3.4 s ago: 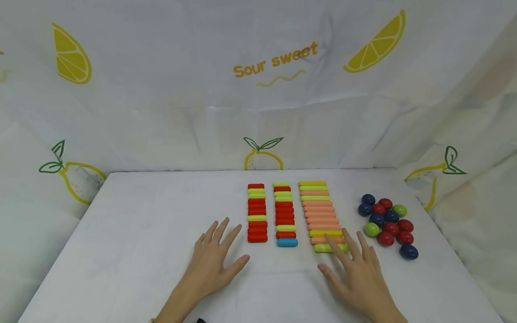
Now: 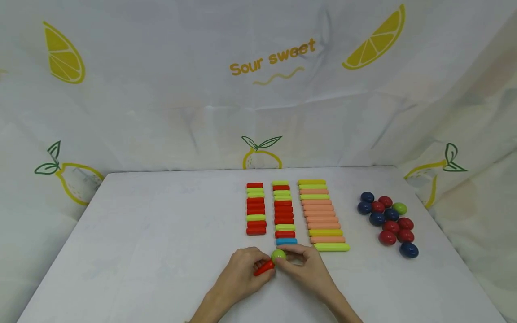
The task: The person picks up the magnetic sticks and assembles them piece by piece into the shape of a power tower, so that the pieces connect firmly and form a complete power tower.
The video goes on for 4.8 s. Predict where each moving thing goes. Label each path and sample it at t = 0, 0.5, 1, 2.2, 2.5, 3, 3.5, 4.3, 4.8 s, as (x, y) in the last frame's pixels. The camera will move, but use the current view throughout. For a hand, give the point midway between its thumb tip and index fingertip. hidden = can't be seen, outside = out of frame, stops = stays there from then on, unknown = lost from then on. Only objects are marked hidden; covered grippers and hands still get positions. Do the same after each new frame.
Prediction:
short red magnetic stick: (264, 267) (263, 275) (254, 285) (253, 285) (250, 276) (245, 264) (240, 258) (239, 258) (236, 263)
green magnetic ball: (278, 257) (272, 265) (247, 262) (234, 280) (232, 276) (228, 269) (224, 265) (224, 265) (226, 291)
green magnetic ball: (399, 208) (399, 208) (399, 208) (399, 209) (409, 194) (325, 210) (263, 238) (255, 247) (243, 248)
left hand: (280, 270) (283, 267) (260, 267) (260, 289) (259, 281) (253, 268) (248, 263) (248, 261) (249, 255)
right hand: (281, 256) (275, 264) (361, 215) (412, 206) (413, 194) (329, 208) (264, 240) (256, 250) (247, 248)

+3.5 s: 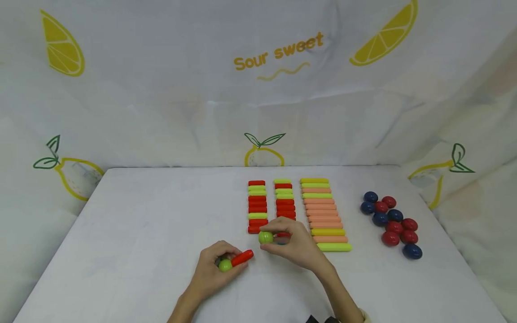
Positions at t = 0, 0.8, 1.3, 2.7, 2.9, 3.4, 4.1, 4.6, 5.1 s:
short red magnetic stick: (242, 257) (241, 257) (237, 263) (256, 273) (257, 273) (257, 276) (257, 280) stops
green magnetic ball: (225, 265) (226, 265) (228, 291) (273, 284) stops
green magnetic ball: (266, 238) (257, 247) (245, 248) (240, 262) (240, 262) (240, 266) (237, 270) stops
short red magnetic stick: (255, 230) (255, 230) hidden (255, 241) (251, 249) (249, 258) stops
dark blue magnetic ball: (413, 251) (413, 251) (413, 251) (413, 251) (413, 251) (413, 251) (413, 251) (413, 248) (404, 225)
right hand: (267, 240) (258, 250) (249, 248) (260, 247) (256, 253) (255, 261) (333, 214) (419, 250) (408, 223)

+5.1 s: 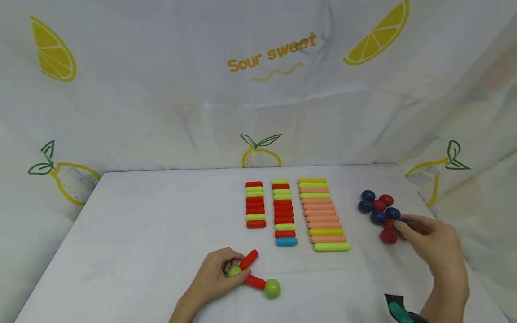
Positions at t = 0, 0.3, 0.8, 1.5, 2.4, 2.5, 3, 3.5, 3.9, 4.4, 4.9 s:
short red magnetic stick: (255, 282) (255, 282) (254, 282) (250, 286) (247, 286) (247, 286) (246, 285) (247, 284) (246, 284) (244, 280) (231, 275)
green magnetic ball: (272, 288) (272, 288) (272, 288) (268, 286) (266, 283) (266, 283) (265, 281) (266, 281) (266, 283) (264, 280) (250, 276)
green magnetic ball: (234, 271) (234, 271) (234, 271) (229, 280) (227, 294) (227, 294) (227, 293) (227, 291) (227, 290) (225, 281) (212, 274)
short red magnetic stick: (249, 259) (250, 260) (249, 259) (239, 266) (237, 265) (237, 265) (235, 263) (237, 262) (237, 262) (234, 263) (223, 257)
dark blue magnetic ball: (402, 223) (294, 231) (266, 246) (249, 249) (243, 251) (243, 251) (241, 249) (243, 248) (244, 248) (243, 244) (232, 240)
short red magnetic stick: (256, 224) (256, 224) (256, 224) (256, 224) (253, 234) (253, 233) (256, 250) (256, 262) (254, 264) (253, 261) (241, 257)
left hand: (255, 269) (255, 269) (254, 269) (256, 259) (250, 258) (250, 258) (249, 256) (249, 254) (251, 253) (249, 267) (236, 263)
right hand: (405, 221) (298, 230) (266, 247) (253, 252) (258, 235) (258, 236) (258, 255) (257, 260) (255, 265) (252, 261) (326, 219)

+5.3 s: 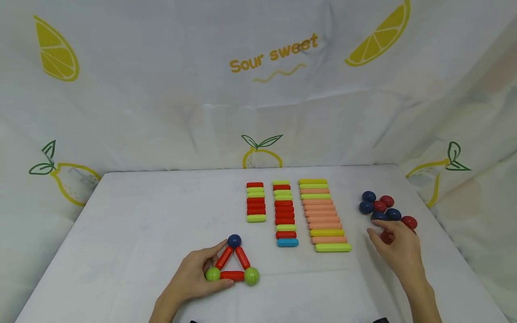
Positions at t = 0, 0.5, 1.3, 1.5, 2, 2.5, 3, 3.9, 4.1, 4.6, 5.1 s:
short red magnetic stick: (232, 275) (232, 275) (232, 275) (232, 275) (232, 275) (232, 275) (232, 275) (229, 257) (227, 253) stops
green magnetic ball: (251, 276) (251, 276) (251, 276) (251, 276) (251, 276) (251, 276) (251, 276) (246, 252) (244, 246) stops
green magnetic ball: (212, 275) (212, 275) (212, 275) (212, 275) (212, 275) (212, 275) (212, 275) (210, 262) stops
short red magnetic stick: (224, 257) (224, 257) (224, 257) (224, 257) (224, 257) (224, 257) (224, 257) (217, 244) (214, 241) stops
dark blue magnetic ball: (234, 240) (234, 240) (234, 240) (234, 240) (234, 240) (234, 240) (234, 240) (223, 228) (218, 225) stops
short red magnetic stick: (242, 257) (242, 257) (242, 257) (242, 257) (242, 257) (242, 257) (242, 257) (235, 239) (231, 235) stops
short lime magnetic stick: (256, 218) (256, 218) (249, 224) (247, 219) (229, 231) (230, 231) (230, 233) (220, 221) (215, 218) stops
short red magnetic stick: (256, 212) (256, 212) (256, 212) (256, 212) (256, 212) (256, 212) (256, 212) (253, 214) (246, 215) (240, 231) (241, 234)
left hand: (238, 262) (238, 262) (238, 262) (238, 262) (237, 260) (237, 260) (237, 261) (231, 249) (229, 245) (226, 242) (223, 240)
right hand: (376, 229) (287, 221) (253, 227) (248, 224) (232, 234) (232, 236) (256, 217) (253, 218) (246, 220) (243, 234) (243, 242)

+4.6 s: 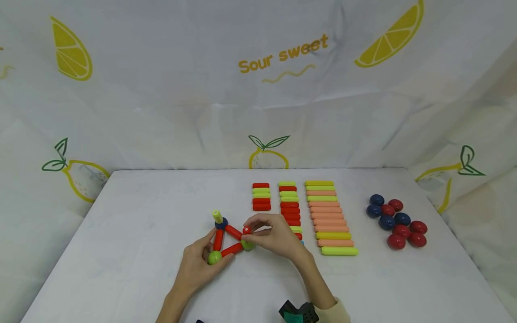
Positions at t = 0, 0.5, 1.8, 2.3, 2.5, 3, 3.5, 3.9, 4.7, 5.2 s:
short red magnetic stick: (232, 250) (232, 251) (248, 239) (241, 230) stops
green magnetic ball: (248, 244) (247, 245) (241, 225) (234, 218) stops
green magnetic ball: (215, 257) (215, 259) (256, 255) (253, 245) stops
short red magnetic stick: (218, 240) (218, 241) (239, 255) (236, 246) stops
dark blue magnetic ball: (221, 223) (221, 224) (220, 255) (217, 249) stops
short lime magnetic stick: (217, 217) (217, 218) (218, 250) (215, 244) stops
short red magnetic stick: (246, 231) (247, 235) (238, 218) (231, 211) stops
short red magnetic stick: (262, 207) (262, 207) (262, 219) (249, 230) (250, 236) stops
left hand: (231, 242) (229, 240) (233, 256) (230, 250) stops
right hand: (249, 235) (249, 242) (264, 222) (251, 234) (252, 240) (254, 241) (306, 212) (385, 218) (393, 244) (388, 241)

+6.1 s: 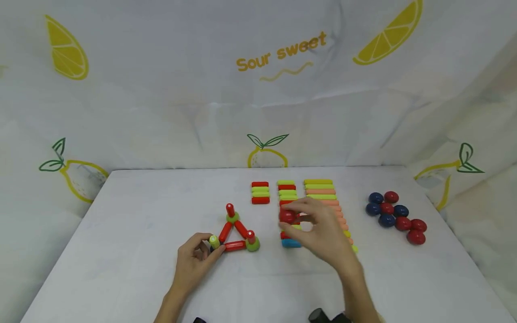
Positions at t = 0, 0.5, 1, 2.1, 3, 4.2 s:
red magnetic ball: (288, 216) (212, 237) stops
red magnetic ball: (416, 237) (416, 237) (416, 237) (416, 237) (412, 236) (313, 201)
right hand: (288, 220) (211, 240) (209, 236) (352, 196) (432, 235) (314, 203)

